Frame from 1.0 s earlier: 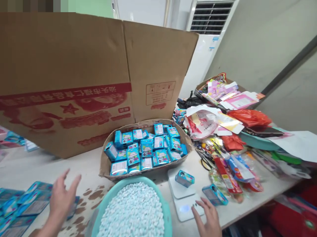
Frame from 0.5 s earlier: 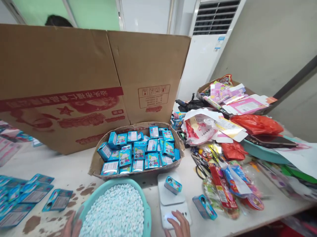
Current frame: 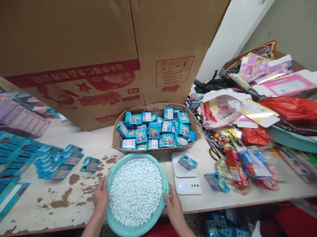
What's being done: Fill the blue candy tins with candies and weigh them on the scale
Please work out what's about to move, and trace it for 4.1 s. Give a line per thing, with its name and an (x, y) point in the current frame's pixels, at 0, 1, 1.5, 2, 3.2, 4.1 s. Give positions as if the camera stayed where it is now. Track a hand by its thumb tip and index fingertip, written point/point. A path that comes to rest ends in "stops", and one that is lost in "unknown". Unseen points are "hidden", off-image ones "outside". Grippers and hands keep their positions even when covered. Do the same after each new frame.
teal basket of candies: (136, 194) (137, 188) (136, 187) (135, 185) (137, 192) (137, 192)
blue candy tin: (188, 162) (188, 162) (188, 162) (188, 162) (190, 162) (153, 181)
right hand: (165, 191)/(166, 181) (194, 146)/(192, 142) (187, 146)/(187, 146) (187, 146)/(188, 147) (188, 165)/(194, 159) (149, 184)/(152, 176)

